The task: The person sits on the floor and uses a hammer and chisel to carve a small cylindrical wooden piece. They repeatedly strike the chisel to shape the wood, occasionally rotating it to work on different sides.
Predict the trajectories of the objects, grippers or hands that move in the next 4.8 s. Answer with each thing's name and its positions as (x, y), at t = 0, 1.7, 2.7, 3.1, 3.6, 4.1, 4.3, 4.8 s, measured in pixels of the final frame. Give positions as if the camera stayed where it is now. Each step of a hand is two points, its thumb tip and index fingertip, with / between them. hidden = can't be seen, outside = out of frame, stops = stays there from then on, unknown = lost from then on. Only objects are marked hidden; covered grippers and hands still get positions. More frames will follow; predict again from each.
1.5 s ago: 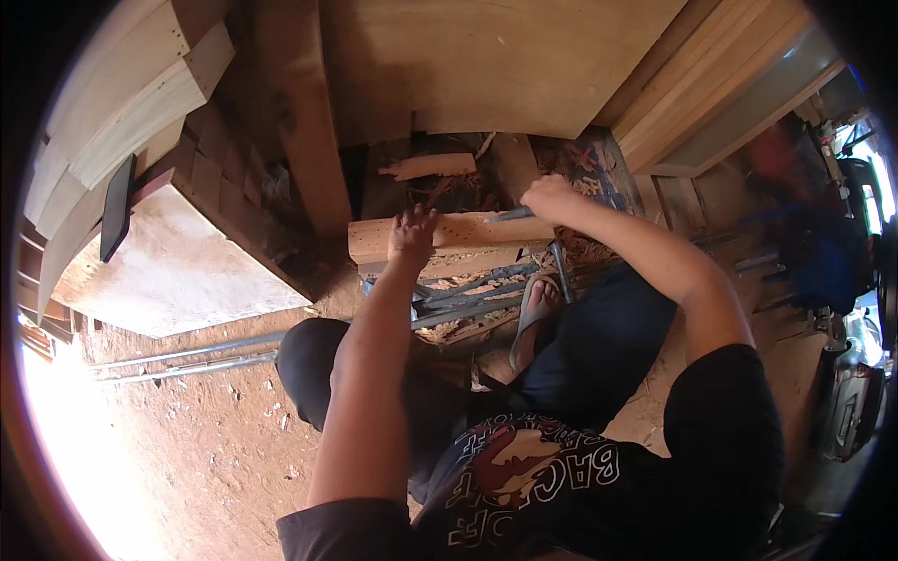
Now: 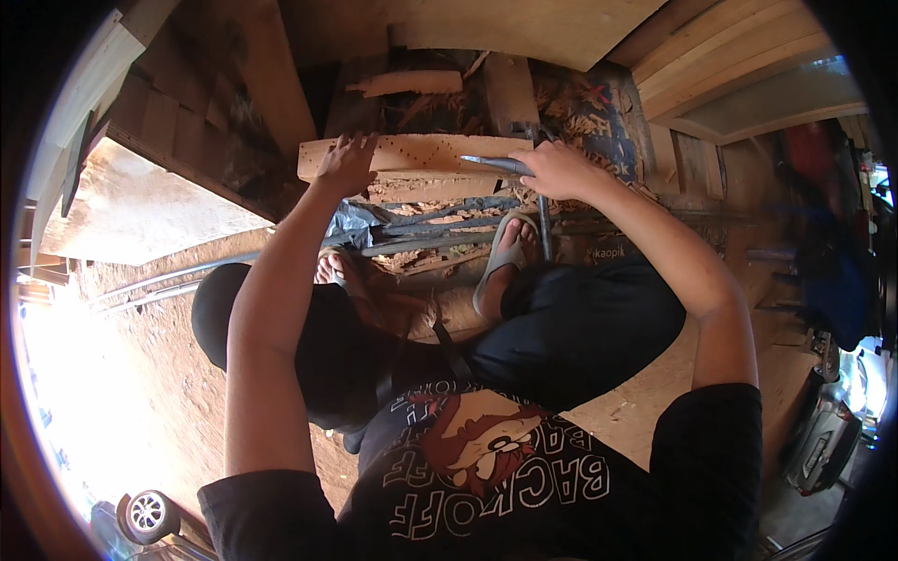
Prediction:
wooden-handled chisel: (508, 165) hidden (457, 123) (462, 108) (467, 119) (466, 115) (459, 113) (478, 112)
claw hammer with blue grip: (543, 217) (543, 217) (543, 217) (543, 217) (547, 179) (555, 170) (566, 161) (595, 148)
left hand: (369, 174)/(375, 131) (505, 141)/(500, 110) (485, 123)/(475, 125) (488, 110)/(476, 115) (496, 121)/(483, 124) (497, 116)/(483, 122) (492, 110)/(477, 120) (507, 119)/(496, 124)
right hand: (529, 179)/(514, 156) (442, 99)/(436, 88) (542, 88)/(539, 73) (546, 233)/(552, 227) (528, 226)/(535, 220) (543, 210)/(549, 206) (558, 212)/(564, 209) (605, 214)/(608, 210)

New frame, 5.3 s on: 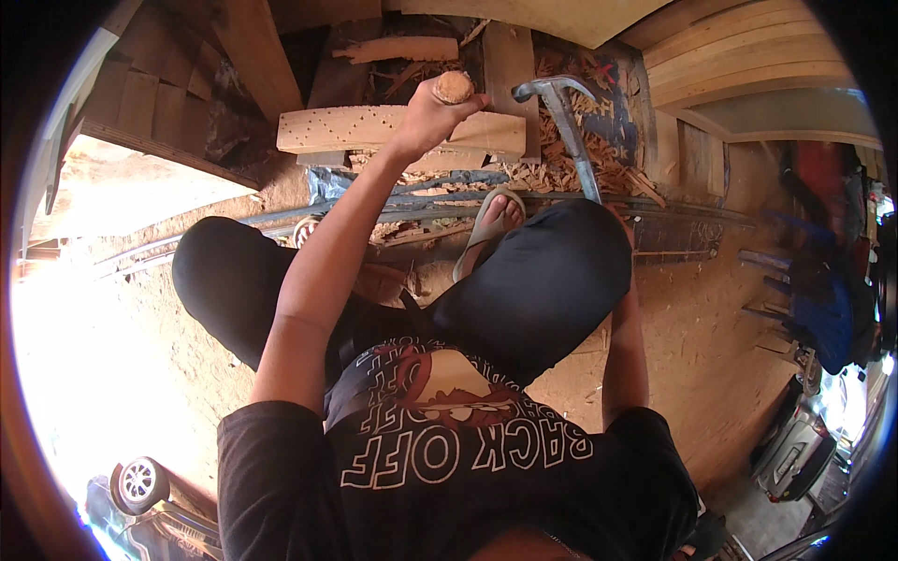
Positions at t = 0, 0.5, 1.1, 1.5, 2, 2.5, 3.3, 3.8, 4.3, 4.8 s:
wooden-handled chisel: (452, 93) (458, 93) (475, 94) (470, 91) (471, 94) (468, 93) (441, 92) (394, 58) (398, 74) (443, 93)
claw hammer with blue grip: (578, 151) (616, 122) (604, 133) (596, 146) (614, 134) (645, 117) (647, 171) (592, 173) (540, 195) (566, 200)
left hand: (486, 100)/(472, 104) (491, 102)/(479, 103) (499, 106)/(491, 98) (499, 104)/(490, 95) (495, 106)/(488, 96) (493, 105)/(484, 97) (476, 93)/(460, 100) (433, 53)/(420, 61) (432, 68)/(424, 70) (473, 92)/(464, 97)
right hand: (592, 216)/(596, 206) (630, 181)/(637, 171) (636, 182)/(638, 163) (633, 189)/(634, 183) (640, 188)/(640, 177) (639, 181)/(637, 168) (634, 225)/(638, 220) (605, 222)/(608, 214) (584, 240)/(582, 223) (598, 253)/(598, 242)

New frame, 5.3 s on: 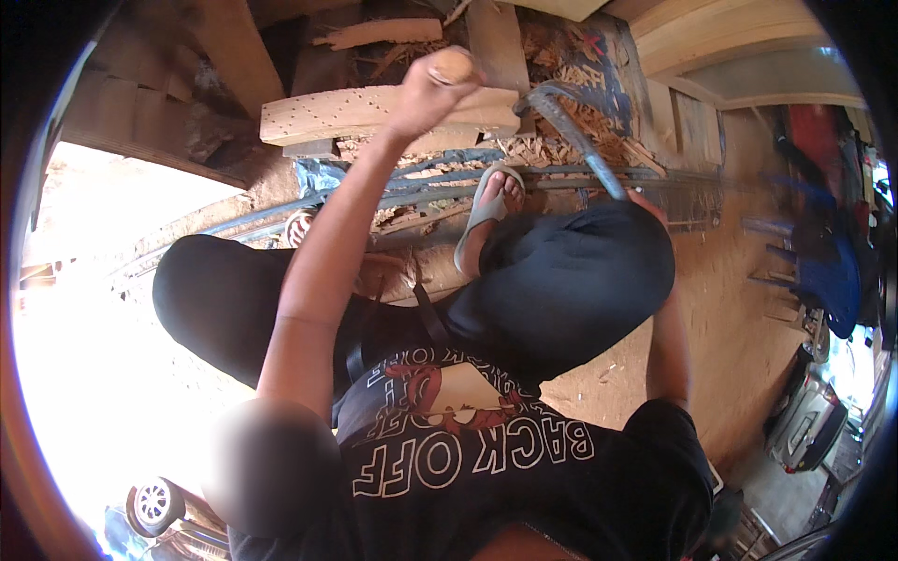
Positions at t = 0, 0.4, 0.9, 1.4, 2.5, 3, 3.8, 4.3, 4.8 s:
wooden-handled chisel: (449, 70) (471, 59) (464, 62) (462, 63) (455, 63) (456, 65) (459, 66) (458, 70) (447, 67)
claw hammer with blue grip: (589, 154) (676, 98) (682, 71) (672, 70) (589, 92) (588, 89) (738, 58) (624, 124) (580, 166)
left hand: (484, 78)/(475, 76) (497, 71)/(488, 67) (492, 72)/(485, 67) (491, 76)/(483, 69) (488, 76)/(476, 69) (487, 77)/(479, 70) (487, 77)/(479, 68) (491, 82)/(476, 75) (426, 147)/(415, 83)
right hand: (624, 202)/(620, 197) (657, 150)/(660, 151) (651, 140)/(651, 141) (646, 134)/(649, 134) (635, 139)/(636, 136) (636, 133)/(636, 123) (677, 115)/(675, 116) (597, 183)/(595, 173) (572, 211)/(578, 199)

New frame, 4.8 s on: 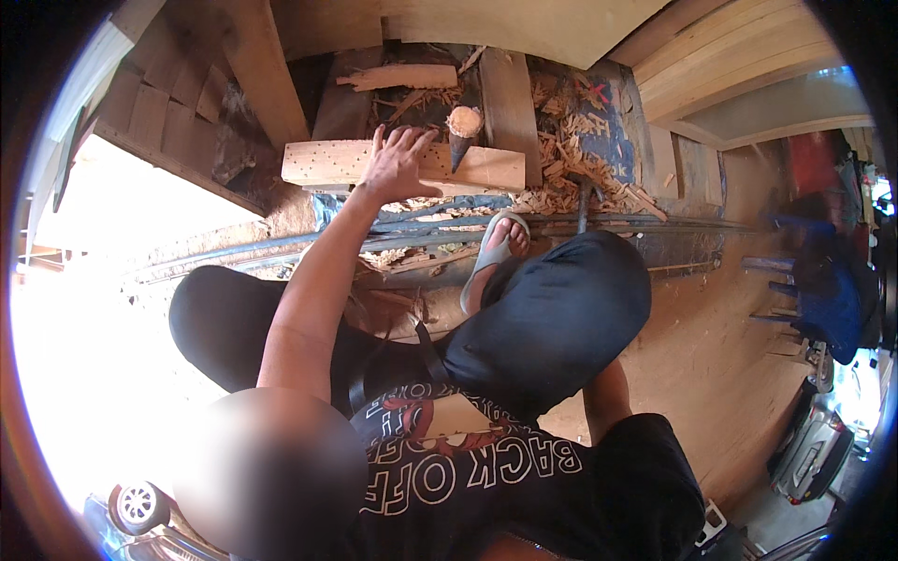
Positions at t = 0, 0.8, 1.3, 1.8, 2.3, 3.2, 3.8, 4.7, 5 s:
wooden-handled chisel: (462, 135) (462, 135) (456, 122) (450, 109) (468, 106) (463, 101) (454, 96) (461, 88) (516, 74)
left hand: (438, 192)/(430, 129) (441, 161)/(430, 120) (446, 159)/(432, 121) (450, 160)/(436, 123) (451, 163)/(434, 121) (449, 160)/(435, 115) (443, 163)/(426, 122) stops
right hand: (575, 257)/(582, 245) (490, 134)/(500, 73) (455, 124)/(455, 106) (473, 85)/(513, 49) (451, 117)/(458, 115) (440, 102)/(438, 98) (435, 123)/(434, 121) (442, 117)/(431, 110) (493, 61)/(503, 55)

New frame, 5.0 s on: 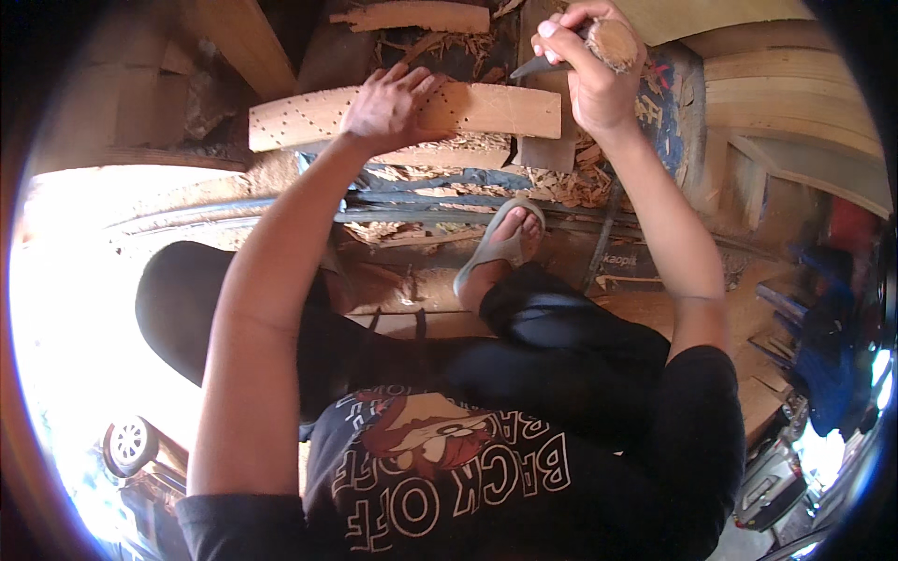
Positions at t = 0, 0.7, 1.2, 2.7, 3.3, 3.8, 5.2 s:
wooden-handled chisel: (575, 53) (529, 83) (527, 80) (526, 85) (526, 66) stops
claw hammer with blue grip: (606, 231) (606, 231) (606, 231) (679, 236) (805, 277) (807, 279) (842, 323)
left hand: (446, 135)/(439, 74) (448, 131)/(441, 72) (450, 100)/(434, 53) (551, 107)/(534, 99) (556, 88)/(543, 80) stops
right hand: (544, 23)/(560, 18) (500, 75)/(518, 71) (486, 80)/(498, 77) (638, 250)/(640, 252) (709, 221)/(716, 224) (709, 207)/(716, 213) (734, 205)/(737, 214)

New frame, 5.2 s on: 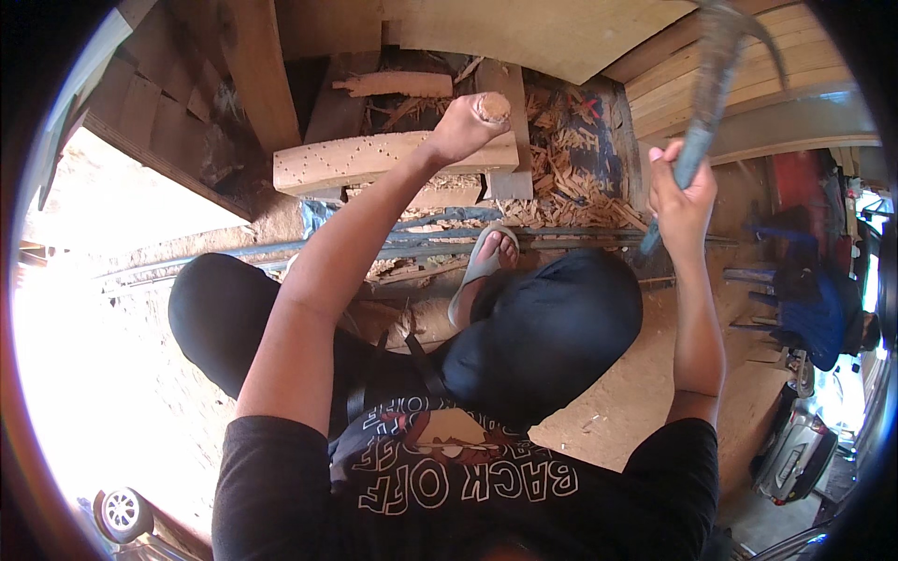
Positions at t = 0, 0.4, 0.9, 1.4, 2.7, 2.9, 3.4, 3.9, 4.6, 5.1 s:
wooden-handled chisel: (490, 109) (489, 111) (490, 114) (492, 113) (484, 127) (484, 127) (484, 127) (488, 118) stops
claw hammer with blue grip: (699, 137) (659, 144) (625, 151) (583, 151) (587, 230) (577, 234) (577, 234) hidden hidden hidden
left hand: (509, 123)/(499, 119) (508, 123)/(500, 119) (510, 127)/(501, 120) (509, 126)/(501, 121) (495, 100)/(490, 79) (679, 515)/(718, 442) outside/(639, 550) (393, 94)/(369, 90) (402, 139)/(391, 139) (402, 138)/(391, 139)
right hand: (647, 159)/(652, 165) (641, 176)/(642, 176) (622, 179)/(626, 175) (605, 183)/(609, 173) (530, 283)/(534, 277) (535, 268)/(540, 261) (508, 155)/(518, 106) (447, 114)/(469, 106) (456, 146)/(463, 135) (447, 116)/(466, 111)

